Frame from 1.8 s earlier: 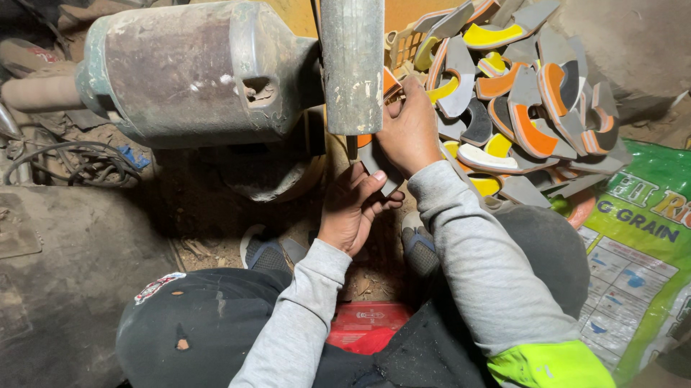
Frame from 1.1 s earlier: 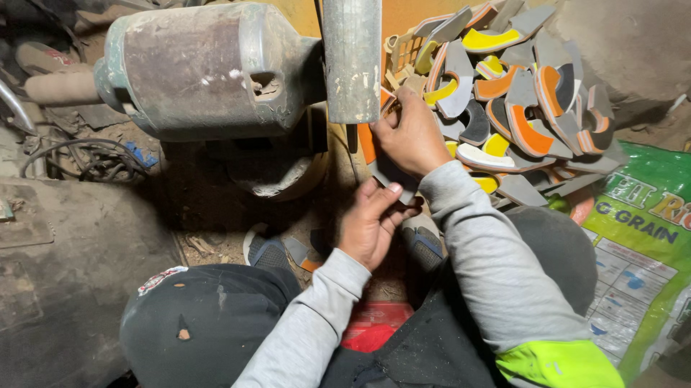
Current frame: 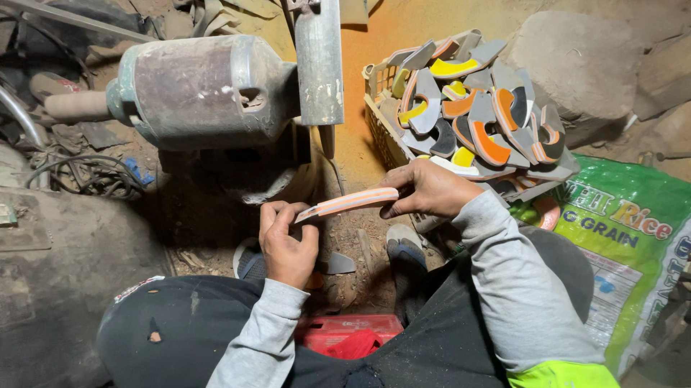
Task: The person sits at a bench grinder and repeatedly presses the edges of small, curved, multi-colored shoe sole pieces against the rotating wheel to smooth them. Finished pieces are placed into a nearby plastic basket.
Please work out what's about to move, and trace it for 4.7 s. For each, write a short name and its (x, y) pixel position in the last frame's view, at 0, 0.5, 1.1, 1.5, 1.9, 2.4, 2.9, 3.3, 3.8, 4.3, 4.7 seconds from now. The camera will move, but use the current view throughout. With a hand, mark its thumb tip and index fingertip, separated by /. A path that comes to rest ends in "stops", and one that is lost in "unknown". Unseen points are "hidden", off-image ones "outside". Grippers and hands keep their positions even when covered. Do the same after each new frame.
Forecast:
curved orange and grey sole piece: (343, 204) (340, 197) (342, 193) (369, 195) (375, 178) (372, 173) (377, 194) (348, 169) (339, 150) stops
left hand: (307, 223)/(306, 210) (315, 223)/(307, 203) (358, 232)/(334, 206) (376, 238)/(381, 224) (395, 207)/(406, 212) (385, 187)/(395, 191) (390, 225)/(394, 226) (343, 194)/(335, 189) (335, 173)/(326, 167) (333, 171)/(325, 166) (329, 171)/(323, 166)
right hand: (386, 220)/(374, 201) (377, 210)/(367, 189) (377, 199)/(373, 178) (372, 169)/(362, 159) (356, 143)/(356, 147) (345, 127)/(351, 122) (358, 162)/(359, 155) (357, 165)/(360, 133) (348, 141)/(360, 103) (344, 138)/(354, 101) (343, 139)/(353, 104)

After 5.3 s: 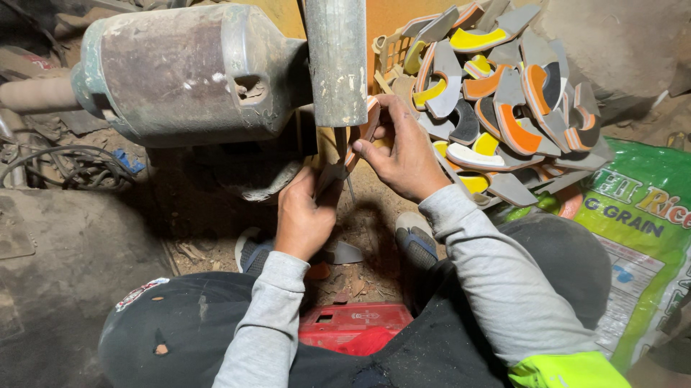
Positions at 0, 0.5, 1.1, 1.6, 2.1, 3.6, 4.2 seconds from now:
curved orange and grey sole piece: (350, 158) (340, 168) (337, 187) (358, 163) (356, 150) (328, 177) (327, 186)
left hand: (330, 188)/(324, 185) (306, 193)/(308, 195) (309, 209)/(310, 200) (341, 205)/(342, 184) (348, 183)/(343, 170) (305, 195)/(307, 187) (303, 201)/(302, 193)
right hand: (358, 144)/(374, 102) (350, 155)/(369, 123) (348, 181)/(366, 159) (375, 154)/(389, 109) (366, 138)/(376, 89) (346, 169)/(363, 140) (345, 180)/(355, 160)

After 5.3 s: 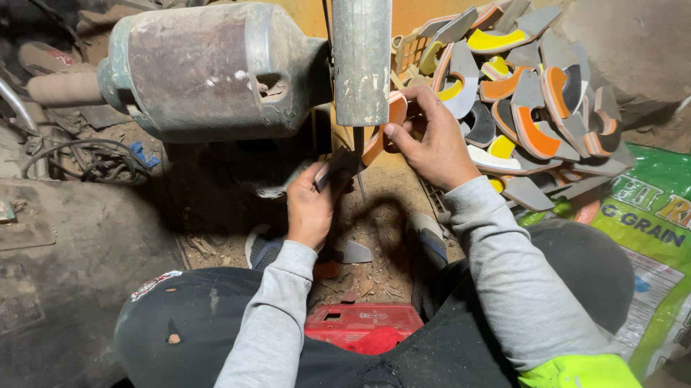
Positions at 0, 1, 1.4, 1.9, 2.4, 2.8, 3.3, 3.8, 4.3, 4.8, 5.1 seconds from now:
curved orange and grey sole piece: (365, 157) (330, 192) (362, 169) (347, 164) (334, 189) (345, 181) (368, 169) (365, 159) (363, 158) (346, 165) (339, 173)
left hand: (346, 173)/(345, 165) (306, 187)/(305, 182) (331, 175)/(331, 160) (318, 168)/(317, 159) (303, 198)/(299, 182) (324, 203)/(321, 183) (333, 175)/(336, 171) (334, 168)/(341, 157) (331, 165)/(338, 156) (314, 163)/(322, 159) (307, 166)/(314, 168)
right hand: (389, 129)/(398, 101) (367, 180)/(374, 170) (400, 141)/(409, 125) (384, 133)/(390, 118) (377, 192)/(375, 184) (391, 178)/(390, 164) (402, 128)/(403, 130) (392, 115)/(396, 119) (389, 115)/(397, 120) (378, 132)/(381, 129) (371, 146)/(376, 143)

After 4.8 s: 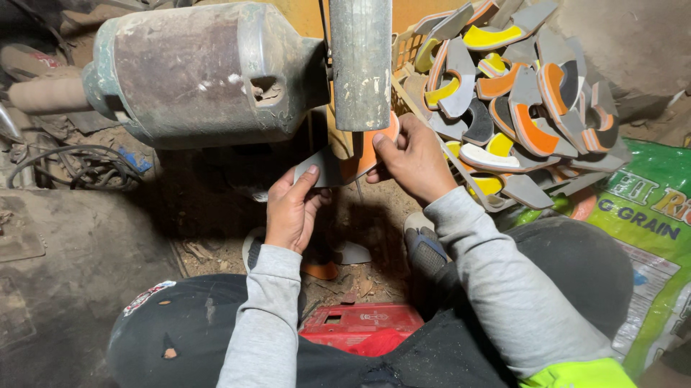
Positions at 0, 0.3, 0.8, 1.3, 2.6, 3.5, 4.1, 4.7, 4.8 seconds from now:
curved orange and grey sole piece: (345, 169) (338, 177) (321, 195) (350, 180) (352, 169) (328, 196) (357, 177) (361, 164) (359, 165)
left hand: (313, 168)/(320, 163) (305, 171)/(312, 172) (290, 176)/(288, 176) (312, 176)/(308, 166) (314, 168)/(323, 162) (293, 183)/(299, 180) (324, 176)/(324, 164) (327, 171)/(337, 159) (322, 173)/(332, 159)
right hand: (377, 135)/(380, 131) (371, 149)/(375, 146) (367, 193)/(371, 192) (400, 150)/(400, 151) (383, 118)/(395, 128) (372, 178)/(385, 183) (396, 138)/(402, 143) (393, 110)/(401, 114) (390, 112)/(400, 118)

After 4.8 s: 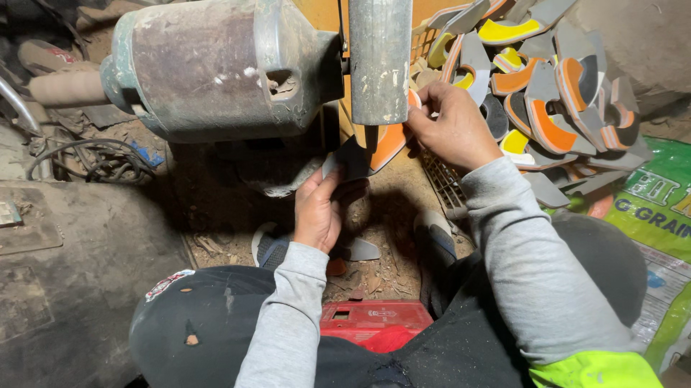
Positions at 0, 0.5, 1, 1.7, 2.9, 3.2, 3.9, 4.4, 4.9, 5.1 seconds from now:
curved orange and grey sole piece: (373, 161) (352, 172) (334, 193) (361, 178) (371, 160) (365, 162) (346, 179) (333, 199) (358, 189) (367, 173)
left hand: (335, 168)/(345, 154) (318, 171)/(326, 166) (304, 177)/(309, 174) (329, 175)/(331, 163) (340, 172)/(362, 167) (334, 175)/(352, 170) (313, 181)/(320, 185) (313, 198)/(310, 176) (331, 186)/(330, 171) (338, 173)/(348, 164)
right hand: (405, 106)/(415, 113) (390, 136)/(401, 140) (384, 186)/(400, 186) (412, 149)/(418, 156) (404, 95)/(416, 112) (399, 108)/(416, 119) (388, 148)/(404, 154) (383, 214)/(380, 201) (415, 166)/(419, 170) (412, 138)/(421, 143)

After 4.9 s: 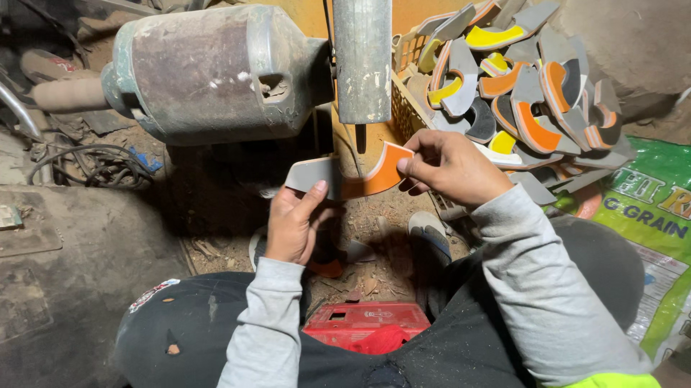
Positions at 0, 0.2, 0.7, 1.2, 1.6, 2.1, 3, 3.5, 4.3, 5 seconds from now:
curved orange and grey sole piece: (348, 186) (357, 171) (361, 157) (337, 174) (332, 180) (362, 163) (334, 178) (332, 187) (337, 170) (357, 187)
left hand: (322, 184)/(321, 170) (329, 172)/(339, 164) (337, 162)/(351, 155) (312, 171)/(319, 172) (311, 194)/(306, 169) (340, 171)/(350, 158) (306, 178)/(312, 180) (318, 210)/(307, 185) (311, 171)/(314, 173) (329, 193)/(329, 173)
right hand: (401, 164)/(405, 168) (398, 137)/(407, 142) (398, 107)/(407, 110) (379, 142)/(386, 148) (385, 184)/(383, 176) (399, 116)/(408, 115) (377, 149)/(385, 148) (381, 191)/(378, 181) (381, 141)/(389, 140) (403, 154)/(407, 153)

